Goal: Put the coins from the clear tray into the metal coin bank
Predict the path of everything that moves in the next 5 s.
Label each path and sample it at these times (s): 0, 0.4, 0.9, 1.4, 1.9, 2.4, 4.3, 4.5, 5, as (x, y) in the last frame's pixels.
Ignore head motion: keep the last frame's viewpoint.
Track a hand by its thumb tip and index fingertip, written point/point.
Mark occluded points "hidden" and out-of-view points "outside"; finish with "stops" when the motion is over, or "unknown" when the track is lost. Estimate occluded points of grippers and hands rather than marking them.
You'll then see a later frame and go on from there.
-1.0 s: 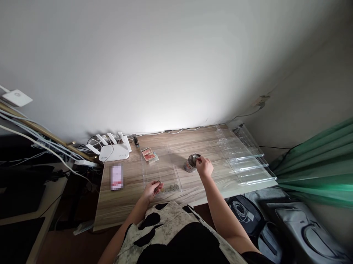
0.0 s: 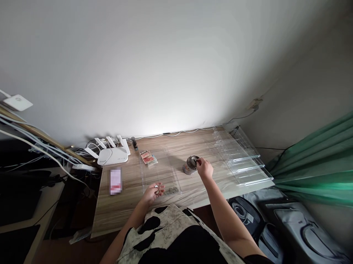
silver coin: hidden hidden (158, 190) (197, 161) hidden hidden hidden hidden hidden
left hand: (161, 188)/(161, 185) (158, 184)/(160, 180) (160, 185)/(161, 182) (156, 186)/(156, 182) (152, 179)/(159, 180) (155, 181)/(161, 182) unknown
right hand: (199, 163)/(198, 162) (183, 168)/(180, 166) (159, 192)/(158, 189) (198, 161)/(197, 162) (187, 163)/(185, 161) (175, 174)/(173, 176) (174, 191)/(170, 191) (176, 190)/(171, 190) (176, 189)/(175, 192)

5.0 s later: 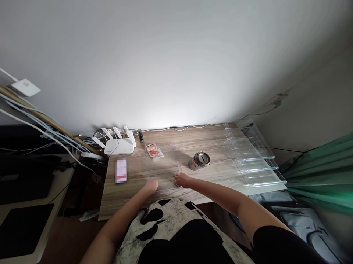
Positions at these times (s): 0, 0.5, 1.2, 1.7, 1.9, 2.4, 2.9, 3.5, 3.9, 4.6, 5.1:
bunch of coins: (176, 185) (176, 185) (176, 185) (176, 185) (176, 185) (176, 185) (176, 185) (176, 185) (170, 186) (160, 187) (159, 187)
right hand: (181, 184)/(180, 186) (177, 180)/(177, 181) (180, 182)/(176, 177) (179, 180)/(176, 177) (181, 180)/(177, 180) (179, 182)/(177, 182) (180, 182)/(177, 182) (180, 181)/(179, 183) (174, 182)/(173, 181) (175, 183)/(174, 182) (168, 182)/(169, 181)

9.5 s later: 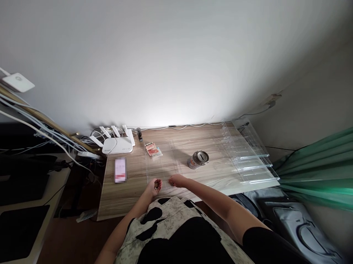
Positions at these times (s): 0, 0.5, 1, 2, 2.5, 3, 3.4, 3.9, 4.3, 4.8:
silver coin: hidden hidden (172, 175) (205, 155) (202, 156) hidden hidden hidden hidden hidden
silver coin: hidden hidden hidden hidden hidden (163, 183) (203, 156) hidden hidden hidden
silver coin: hidden hidden hidden hidden hidden hidden hidden hidden (168, 179) (204, 156)
right hand: (176, 185)/(172, 186) (171, 181)/(171, 181) (172, 175)/(171, 176) (206, 155)/(205, 156) (204, 156)/(203, 158) (163, 184)/(163, 184) (202, 157)/(200, 158) (191, 161)/(189, 159) (170, 179)/(168, 179) (206, 158)/(204, 158)

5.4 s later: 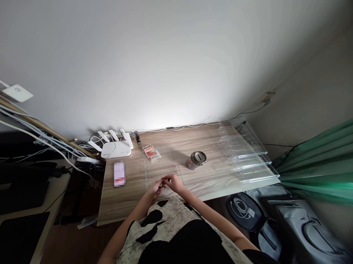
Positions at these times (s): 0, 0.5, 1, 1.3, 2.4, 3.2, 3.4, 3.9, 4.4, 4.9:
silver coin: (163, 181) (198, 154) hidden hidden hidden hidden hidden hidden hidden hidden
silver coin: hidden hidden hidden hidden hidden hidden hidden hidden (186, 162) (196, 156)
right hand: (164, 181)/(160, 182) (200, 157)/(198, 156) (195, 157)/(193, 153) (164, 179)/(162, 181) (173, 170)/(171, 169) (202, 156)/(201, 157) (201, 158)/(200, 160) (175, 169)/(173, 167) (186, 162)/(184, 163) (194, 159)/(192, 156)

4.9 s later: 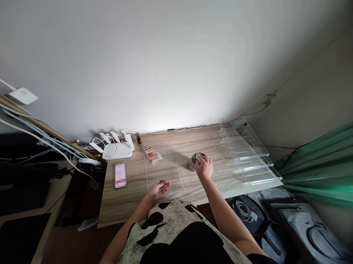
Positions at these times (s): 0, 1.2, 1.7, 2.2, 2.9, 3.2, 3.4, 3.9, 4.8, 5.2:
silver coin: hidden hidden (165, 181) (196, 155) hidden hidden hidden hidden hidden hidden
silver coin: hidden hidden hidden hidden hidden hidden (168, 176) (201, 158) hidden hidden
silver coin: hidden hidden hidden hidden hidden hidden hidden hidden (182, 163) (201, 156)
left hand: (164, 182)/(164, 181) (163, 182)/(165, 178) (166, 180)/(166, 185) (162, 182)/(164, 178) (161, 176)/(165, 176) (163, 178)/(167, 179) (163, 182)/(165, 180) (162, 181)/(166, 179) (157, 177)/(164, 177) (157, 177)/(164, 177)
right hand: (195, 161)/(193, 158) (203, 158)/(201, 158) (166, 181)/(163, 181) (197, 158)/(195, 157) (165, 183)/(162, 182) (162, 188)/(160, 189) (171, 175)/(170, 176) (203, 159)/(200, 159) (183, 164)/(181, 164) (202, 158)/(200, 159)

